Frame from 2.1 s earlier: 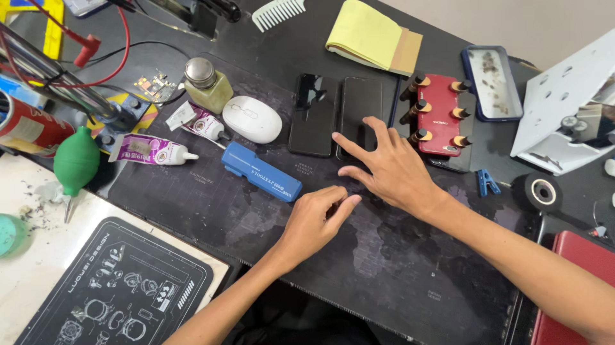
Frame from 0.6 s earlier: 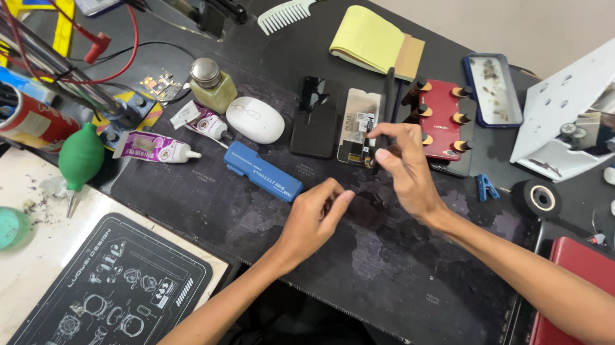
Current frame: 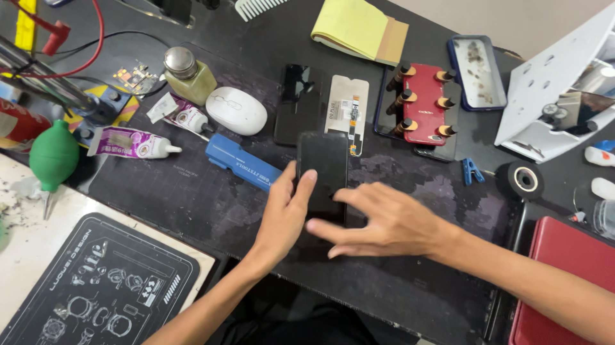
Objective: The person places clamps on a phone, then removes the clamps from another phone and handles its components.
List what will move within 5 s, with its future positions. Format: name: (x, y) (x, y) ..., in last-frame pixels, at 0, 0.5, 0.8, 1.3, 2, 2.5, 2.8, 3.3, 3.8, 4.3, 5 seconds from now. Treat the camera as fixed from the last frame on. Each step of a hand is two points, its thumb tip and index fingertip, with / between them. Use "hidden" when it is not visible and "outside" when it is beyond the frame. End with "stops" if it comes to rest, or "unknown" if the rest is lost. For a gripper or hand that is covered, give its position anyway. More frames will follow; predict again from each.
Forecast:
black smartphone: (323, 187) (351, 244) (358, 248) (331, 264) stops
red Oppo phone: (424, 103) (424, 103) (427, 105) (429, 123) (371, 244) (365, 242) (365, 242) (377, 279) (375, 279) (365, 273) (327, 217)
brass screw clamp with black knob: (445, 76) (445, 76) (449, 77) (449, 96) (381, 310) (376, 306) (376, 307) (385, 339) (391, 329) (352, 277) (330, 167)
brass screw clamp with black knob: (445, 103) (445, 103) (449, 103) (453, 116) (391, 262) (385, 256) (385, 256) (390, 273) (389, 265) (379, 238) (351, 199)
brass screw clamp with black knob: (446, 130) (450, 134) (451, 130) (462, 141) (404, 215) (394, 211) (393, 209) (398, 223) (386, 220) (400, 215) (365, 242)
brass screw clamp with black knob: (406, 126) (406, 126) (409, 125) (403, 130) (341, 198) (338, 196) (338, 197) (356, 227) (350, 237) (341, 248) (328, 262)
brass screw clamp with black knob: (406, 97) (406, 97) (408, 97) (400, 105) (335, 242) (333, 240) (333, 240) (350, 271) (355, 270) (336, 245) (313, 216)
brass screw clamp with black knob: (405, 71) (405, 71) (408, 71) (400, 89) (327, 279) (325, 277) (326, 278) (343, 317) (347, 323) (320, 255) (289, 178)
left hand: (314, 172)/(324, 166) (349, 219)/(329, 208) (346, 217)/(324, 207) (345, 210)/(325, 180) (363, 222)/(368, 201) (361, 214)/(364, 206) (355, 216)/(362, 208) (368, 225)/(387, 228) (363, 227)/(379, 242) (359, 232)/(391, 256) (317, 187)/(353, 191)
right hand: (336, 253)/(315, 231) (449, 144)/(459, 124) (454, 137)/(455, 126) (467, 152)/(464, 135) (430, 195)/(411, 227) (419, 198)/(399, 218) (419, 198)/(395, 216) (414, 231)/(414, 221) (409, 220)/(402, 233) (391, 214)/(380, 205) (375, 229)/(369, 226)

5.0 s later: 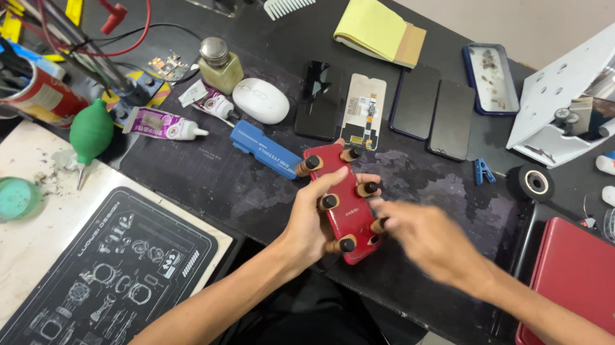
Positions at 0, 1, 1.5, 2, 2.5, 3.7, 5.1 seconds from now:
red Oppo phone: (343, 203) (352, 215) (348, 203) (330, 186) (345, 201) (332, 192) (327, 177)
brass screw clamp with black knob: (351, 154) (379, 171) (370, 167) (389, 155) (398, 148) stops
brass screw clamp with black knob: (367, 189) (383, 213) (371, 204) (352, 176) (366, 181) (354, 187) (395, 158)
brass screw clamp with black knob: (380, 226) (380, 253) (374, 242) (365, 212) (376, 227) (359, 225) (357, 199)
brass screw clamp with black knob: (341, 245) (330, 242) (331, 238) (326, 222) (341, 241) (320, 226) (326, 222)
brass screw clamp with black knob: (329, 202) (335, 195) (334, 193) (317, 178) (335, 197) (320, 182) (317, 185)
brass screw clamp with black knob: (308, 165) (335, 159) (330, 156) (302, 141) (320, 158) (311, 146) (297, 146)
left hand: (338, 170)/(370, 179) (351, 159)/(381, 186) (349, 162)/(369, 183) (328, 168)/(349, 159) (344, 183)/(365, 170) (333, 170)/(353, 171) (329, 162)/(344, 139)
right hand: (390, 215)/(383, 214) (388, 180)/(390, 170) (373, 185)/(371, 159) (386, 170)/(395, 154) (366, 191)/(380, 193) (367, 199)/(361, 183) (359, 193)/(374, 198)

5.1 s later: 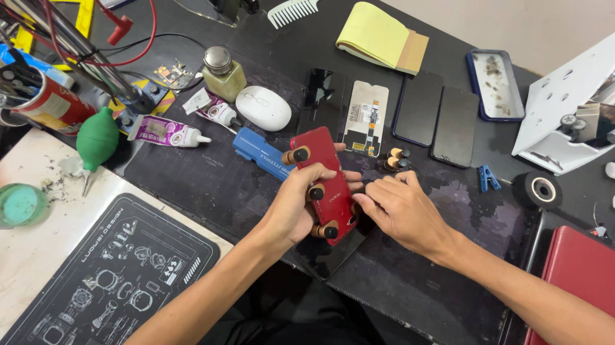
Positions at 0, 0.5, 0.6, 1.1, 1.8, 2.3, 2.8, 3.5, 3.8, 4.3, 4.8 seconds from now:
red Oppo phone: (326, 186) (324, 184) (324, 185) (324, 183) (342, 207) (339, 223) (315, 182) (315, 180) (314, 179) (305, 179) (308, 170)
brass screw clamp with black knob: (357, 208) (355, 202) (355, 203) (357, 199) (377, 235) (360, 265) (352, 205) (347, 204) (346, 204) (347, 197) (376, 167)
brass screw clamp with black knob: (325, 231) (325, 232) (326, 233) (329, 233) (329, 244) (311, 244) (310, 225) (312, 227) (311, 225) (290, 216) (313, 211)
brass screw clamp with black knob: (315, 194) (318, 198) (318, 198) (320, 199) (321, 197) (323, 202) (301, 181) (307, 186) (305, 184) (285, 170) (295, 170)
brass screw clamp with black knob: (295, 155) (299, 160) (299, 160) (298, 163) (308, 160) (330, 170) (281, 142) (288, 145) (287, 144) (272, 132) (271, 134)
left hand: (327, 170)/(342, 147) (330, 169)/(340, 143) (330, 171)/(341, 143) (329, 170)/(337, 141) (337, 174)/(366, 172) (350, 189)/(373, 202) (309, 156)/(330, 148) (317, 155)/(329, 146) (315, 153)/(327, 145) (300, 149)/(327, 149) (302, 144)/(319, 138)
right hand: (358, 201)/(374, 206) (357, 204)/(370, 206) (357, 203)/(370, 207) (361, 200)/(370, 202) (379, 219)/(389, 227) (368, 266)/(372, 254) (353, 217)/(359, 207) (352, 218)/(347, 193) (354, 216)/(350, 199) (370, 201)/(355, 196) (368, 184)/(375, 168)

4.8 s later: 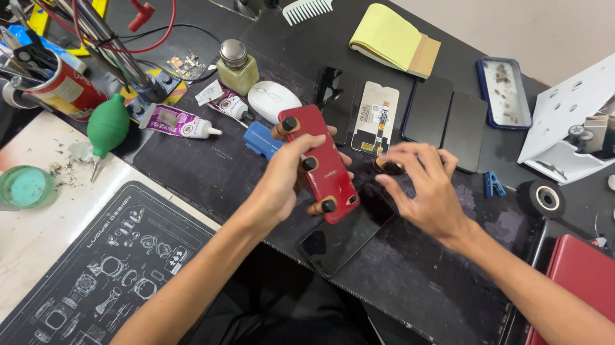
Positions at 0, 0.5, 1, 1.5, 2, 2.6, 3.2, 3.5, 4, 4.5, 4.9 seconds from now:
red Oppo phone: (320, 165) (327, 157) (330, 153) (327, 146) (331, 151) (322, 146) (323, 142) (328, 142) (348, 163) (334, 164) (339, 166)
brass screw clamp with black knob: (323, 206) (363, 197) (364, 185) (365, 175) (364, 178) (361, 194) (379, 159) (379, 164) hidden hidden hidden
brass screw clamp with black knob: (307, 164) (349, 188) (349, 184) (347, 179) (348, 185) (338, 174) (330, 165) (337, 171) (367, 194) (354, 198) (357, 198)
brass screw clamp with black knob: (285, 127) (314, 181) (318, 180) (317, 172) (321, 184) (314, 183) (292, 154) (303, 165) (339, 198) (327, 199) (332, 203)
left hand: (316, 138)/(332, 133) (345, 160)/(332, 148) (342, 160)/(314, 122) (342, 155)/(320, 116) (347, 156)/(322, 115) (336, 147)/(312, 112) (323, 135)/(309, 109) (332, 137)/(313, 102) (362, 167)/(348, 130) (346, 161)/(333, 127) (354, 166)/(340, 127)
right hand: (380, 182)/(387, 166) (370, 194)/(381, 202) (369, 183)/(385, 193) (363, 198)/(374, 176) (365, 192)/(375, 175) (358, 205)/(372, 200) (373, 175)/(383, 162) (392, 165)/(396, 159) (365, 198)/(373, 203) (357, 218)/(366, 198) (359, 215)/(374, 198)

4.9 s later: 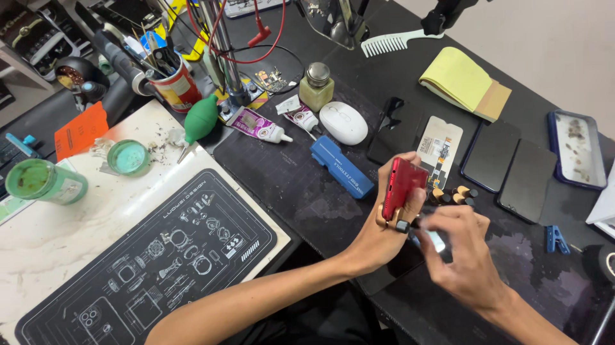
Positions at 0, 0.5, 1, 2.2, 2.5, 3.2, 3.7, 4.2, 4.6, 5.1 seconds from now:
red Oppo phone: (405, 189) (402, 177) (362, 165) (426, 184) (435, 190) (439, 213) (428, 207) (425, 261) (481, 272) (484, 279)
brass screw clamp with black knob: (417, 222) (405, 239) (421, 190) hidden hidden hidden hidden (407, 197) stops
brass screw clamp with black knob: (393, 221) (386, 206) (330, 118) (445, 200) (450, 214) (452, 203) (441, 197) (498, 184) (511, 161) (516, 160)
left hand: (421, 190)/(410, 154) (417, 178)/(402, 146) (362, 138)/(383, 140) (417, 223)/(451, 163) (431, 228)/(469, 187) (426, 233)/(442, 166) (417, 227)/(431, 160) (434, 262)/(425, 246) (473, 276)/(466, 254) (486, 276)/(469, 250)
right hand: (413, 240)/(433, 225) (409, 254)/(413, 238) (432, 203)/(438, 190) (470, 196)/(446, 215) (471, 210)/(455, 219) (451, 222)/(492, 218) (437, 213)/(472, 201) (487, 196)/(507, 189) (512, 169)/(530, 153) (524, 164)/(530, 152)

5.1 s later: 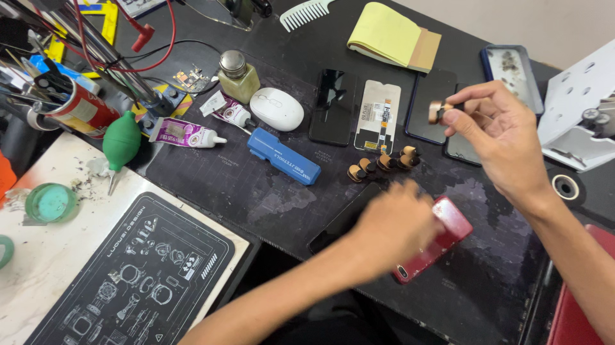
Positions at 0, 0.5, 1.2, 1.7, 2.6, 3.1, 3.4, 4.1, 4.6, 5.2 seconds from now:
red Oppo phone: (432, 240) (414, 242) stops
dark purple Oppo phone: (333, 106) (339, 100) (362, 139) (321, 214) (307, 175) (290, 182) (299, 202) (289, 221) (233, 252) (169, 241)
brass screw clamp with black knob: (442, 112) (439, 107) (457, 138) (437, 208) (403, 195) (366, 188) (366, 189) (349, 186) (286, 204) (213, 188)
left hand: (439, 233)/(421, 210) (360, 129)/(323, 82) (325, 155)/(330, 125) (289, 218)/(294, 196) (310, 201)/(299, 145) (318, 204)/(328, 183) (331, 219)/(330, 186) (323, 228)/(326, 203) (259, 249)/(251, 220) (198, 227)/(184, 205)
right hand: (450, 114)/(453, 100) (447, 121)/(447, 100) (455, 120)/(471, 124) (445, 173)/(433, 172) (415, 183)/(397, 185) (372, 205)/(370, 181) (372, 205)/(378, 188) (358, 206)/(368, 187) (303, 218)/(308, 199) (223, 192)/(241, 187)

